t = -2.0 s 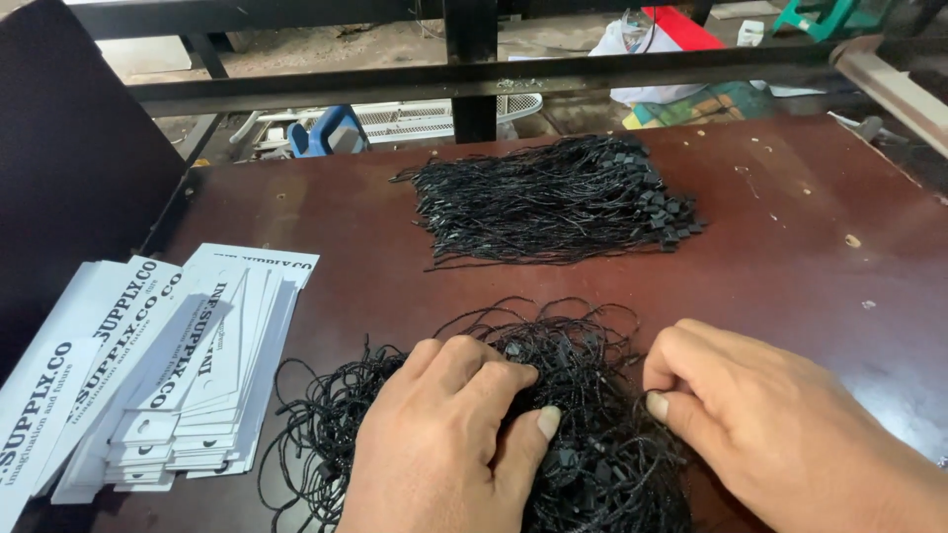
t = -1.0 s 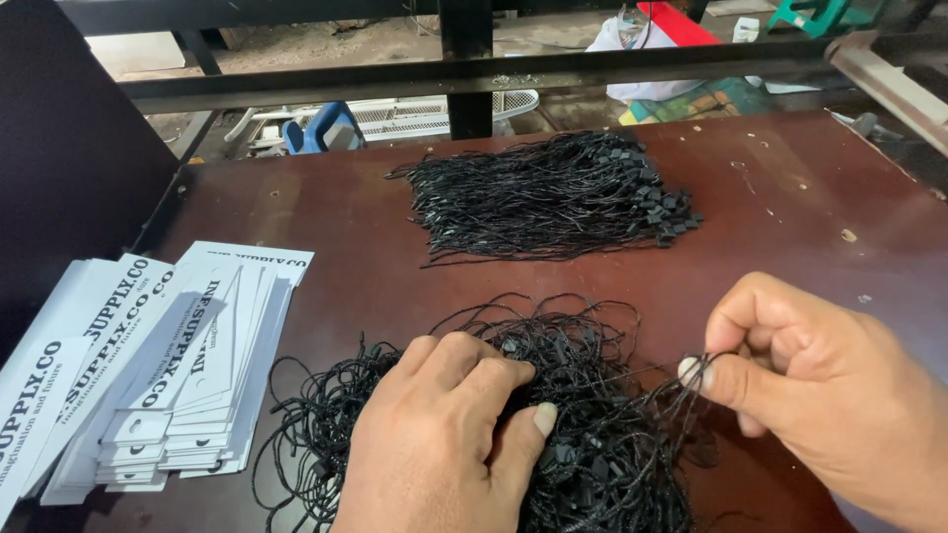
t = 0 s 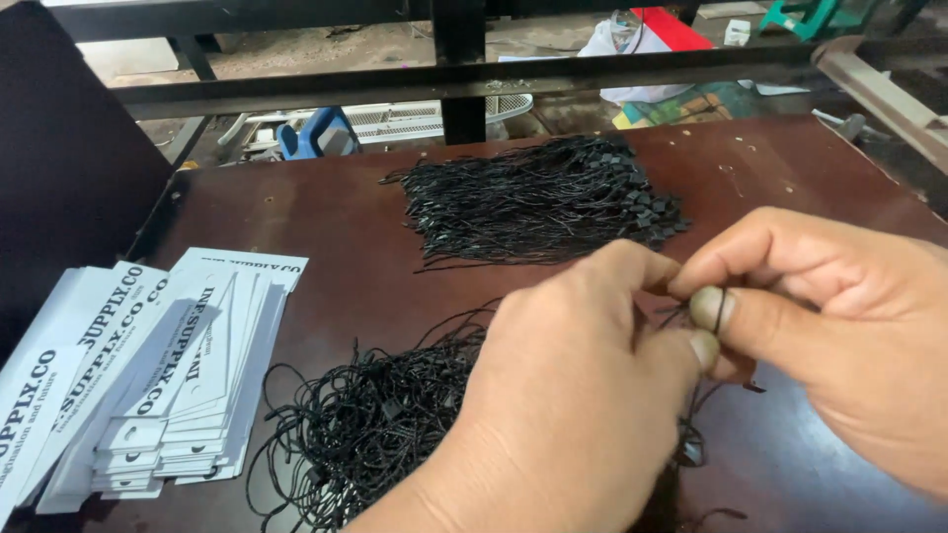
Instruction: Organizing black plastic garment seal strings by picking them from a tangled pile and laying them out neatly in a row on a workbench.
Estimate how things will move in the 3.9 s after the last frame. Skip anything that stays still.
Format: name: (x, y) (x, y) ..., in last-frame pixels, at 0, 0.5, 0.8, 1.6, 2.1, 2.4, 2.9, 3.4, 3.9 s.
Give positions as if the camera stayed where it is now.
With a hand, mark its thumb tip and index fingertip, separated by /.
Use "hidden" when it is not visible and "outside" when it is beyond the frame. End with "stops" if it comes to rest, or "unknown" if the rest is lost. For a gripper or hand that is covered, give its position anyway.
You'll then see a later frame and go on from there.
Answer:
black seal string: (681, 308) (664, 299) (675, 293) (674, 229) (567, 192) (545, 181) (542, 189) hidden hidden
left hand: (698, 338)/(675, 347) (652, 293)/(663, 322) (645, 302)/(652, 323) (520, 307)/(524, 335) (432, 209)/(423, 235) (418, 196)/(427, 211) (418, 208)/(429, 218) (520, 313)/(513, 316) (537, 362)/(523, 354)
right hand: (695, 304)/(679, 294) (702, 307)/(659, 261) (700, 281)/(674, 264) (841, 149)/(829, 131) (699, 168)/(706, 171) (657, 161)/(663, 161) (650, 172)/(652, 169) (672, 314)/(651, 299) (644, 403)/(637, 401)

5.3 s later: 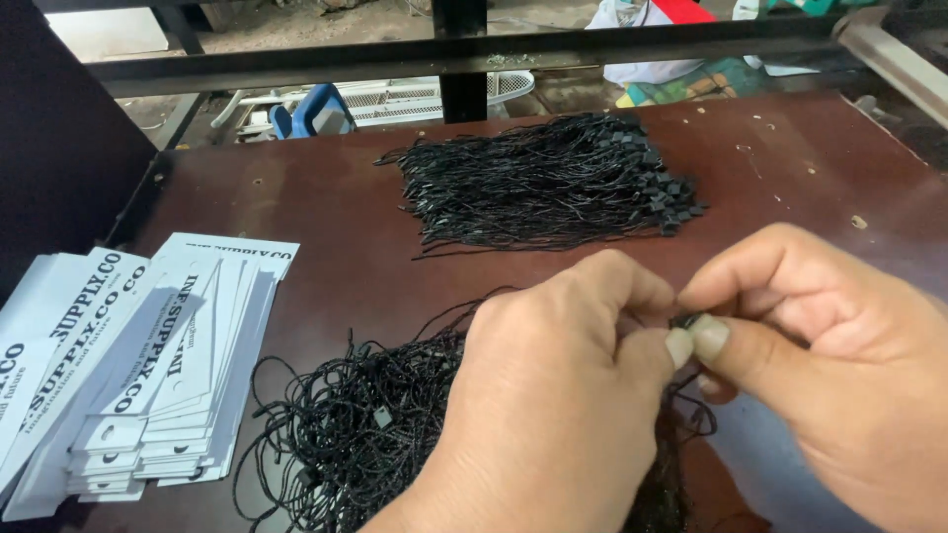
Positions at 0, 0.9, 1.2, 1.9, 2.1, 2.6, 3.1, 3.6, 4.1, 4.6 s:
black seal string: (687, 329) (675, 335) (658, 320) (702, 240) (619, 227) (563, 153) (552, 155) (544, 161) (548, 160) hidden
left hand: (680, 335)/(672, 333) (598, 252)/(610, 288) (629, 255)/(630, 295) (600, 316)/(601, 331) (447, 274)/(452, 305) (401, 156)/(408, 184) (417, 164)/(420, 190) (417, 168)/(423, 192) (411, 173)/(423, 188) (540, 277)/(540, 298)
right hand: (689, 331)/(683, 310) (723, 320)/(694, 302) (709, 325)/(678, 266) (816, 161)/(800, 162) (793, 177)/(785, 174) (706, 138)/(712, 140) (675, 138)/(674, 138) (661, 154)/(655, 148) (677, 147)/(666, 139) (644, 351)/(624, 337)

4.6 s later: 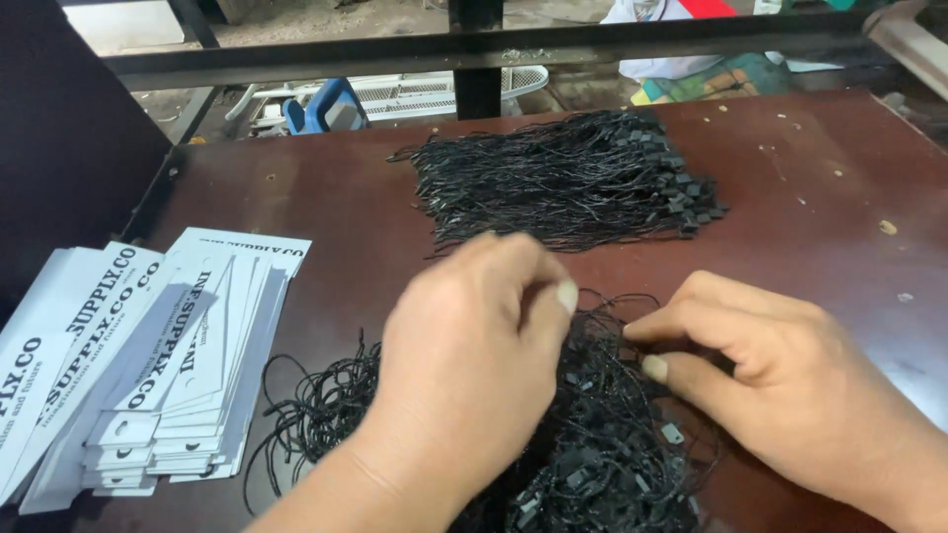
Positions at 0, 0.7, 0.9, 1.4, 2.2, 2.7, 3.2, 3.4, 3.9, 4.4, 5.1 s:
black seal string: hidden (646, 399) (661, 384) (667, 372) (722, 235) (606, 212) (581, 147) (576, 150) (570, 164) hidden hidden
left hand: (553, 286)/(552, 307) (555, 318)/(545, 338) (555, 318)/(547, 339) (554, 321)/(545, 344) (651, 305)/(654, 351) (446, 235)/(467, 242) (431, 172)/(438, 191) (440, 168)/(442, 192) (445, 180)/(453, 193) (418, 175)/(432, 176) (549, 340)/(546, 348)
right hand: (659, 361)/(638, 347) (655, 399)/(680, 412) (684, 366)/(705, 388) (723, 345)/(726, 351) (823, 179)/(841, 148) (765, 189)/(777, 171) (724, 111)/(732, 106) (708, 124)/(708, 123) (691, 144)/(686, 139) (734, 129)/(721, 114) (708, 316)/(689, 308)

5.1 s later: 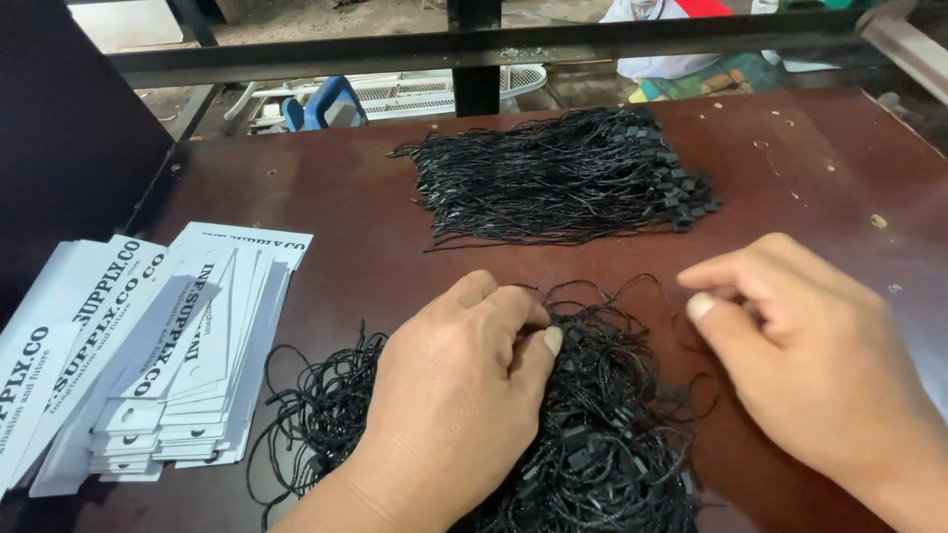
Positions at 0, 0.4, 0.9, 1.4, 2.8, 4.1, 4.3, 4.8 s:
black seal string: hidden hidden hidden hidden (671, 361) (724, 281) (697, 334) (675, 247)
left hand: (547, 330)/(543, 338) (549, 332)/(540, 341) (549, 333)/(541, 342) (550, 336)/(543, 342) (548, 338)/(540, 339) (571, 342)/(581, 334) (685, 380)/(661, 273) (527, 266)/(551, 279)
right hand: (702, 307)/(684, 301) (653, 379)/(644, 361) (641, 428)/(637, 383) (653, 387)/(640, 375) (696, 339)/(658, 326) (844, 221)/(801, 191) (789, 256)/(746, 226) (821, 222)/(820, 195)

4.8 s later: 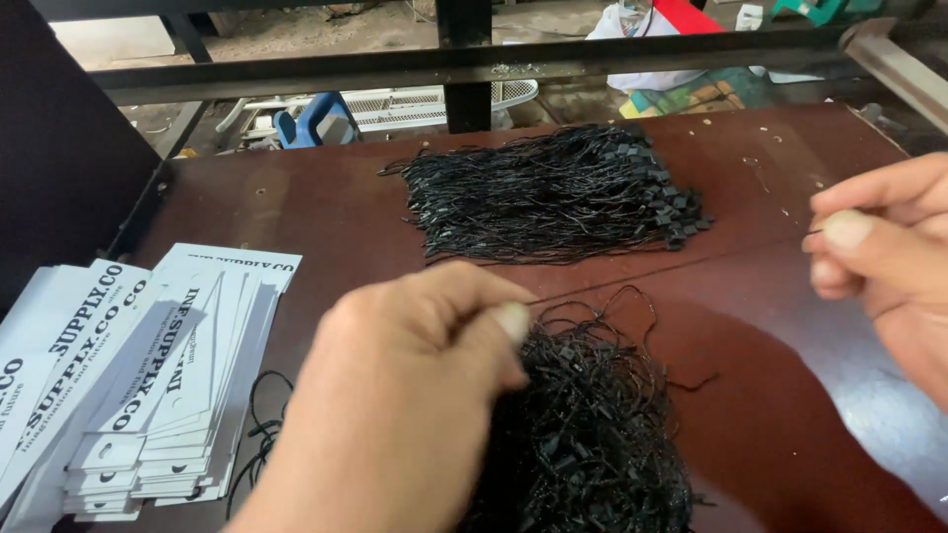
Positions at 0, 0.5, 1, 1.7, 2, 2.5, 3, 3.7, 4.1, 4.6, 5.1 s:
black seal string: (670, 269) (578, 181) (553, 164) (555, 179) (552, 183) hidden hidden hidden hidden hidden hidden
left hand: (522, 295)/(545, 306) (493, 186)/(490, 196) (442, 161)/(429, 204) (442, 199)/(442, 216) (442, 201)/(445, 212) (508, 352)/(504, 358) (525, 391)/(514, 390) (525, 393)/(511, 388) (522, 389)/(513, 384) stops
right hand: (814, 241)/(811, 214) (663, 171)/(651, 126) (668, 156)/(642, 157) (667, 159)/(659, 157) (667, 165)/(656, 159) (653, 430)/(630, 384) (658, 433)/(655, 413) (672, 393)/(666, 353) (667, 437)/(701, 449) (687, 489)/(674, 440) (710, 419)/(699, 392)

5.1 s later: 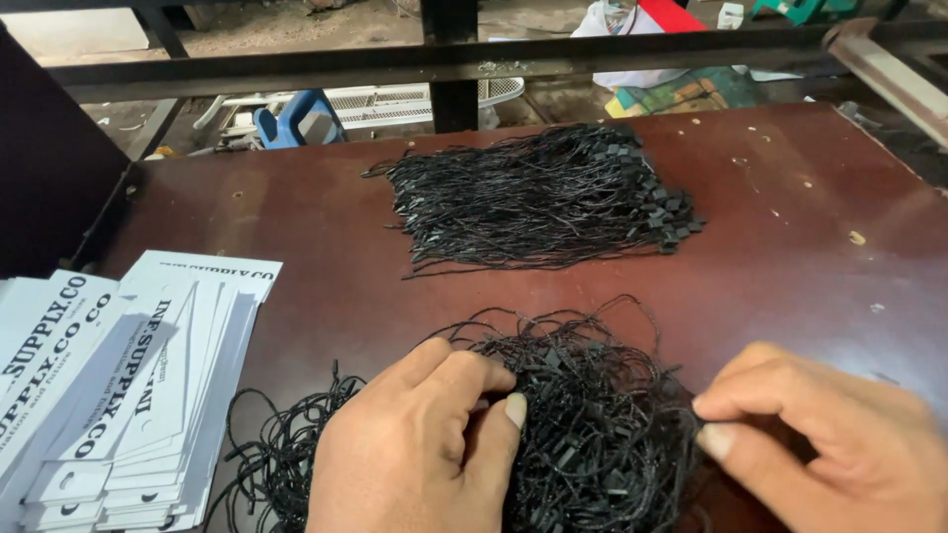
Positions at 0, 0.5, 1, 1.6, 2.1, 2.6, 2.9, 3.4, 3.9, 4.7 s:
black seal string: (681, 422) (675, 429) (689, 452) (671, 431) (692, 392) (782, 355) (815, 375) (764, 321) (753, 303) (553, 174)
left hand: (511, 401)/(503, 395) (615, 421)/(576, 403) (698, 469)/(678, 447) (656, 418)/(655, 361) (687, 415)/(634, 277) (680, 449)/(675, 456) (648, 492)/(664, 443) (819, 466)/(779, 502) (553, 326)/(563, 362) (393, 189)/(401, 215)
right hand: (707, 429)/(695, 401) (703, 433)/(692, 443) (713, 435)/(696, 478) (703, 413)/(673, 370) (726, 354)/(688, 356) (887, 182)/(930, 227) (858, 174)/(919, 223) (859, 253)/(823, 244) (848, 223)/(826, 204) (704, 146)/(699, 161)

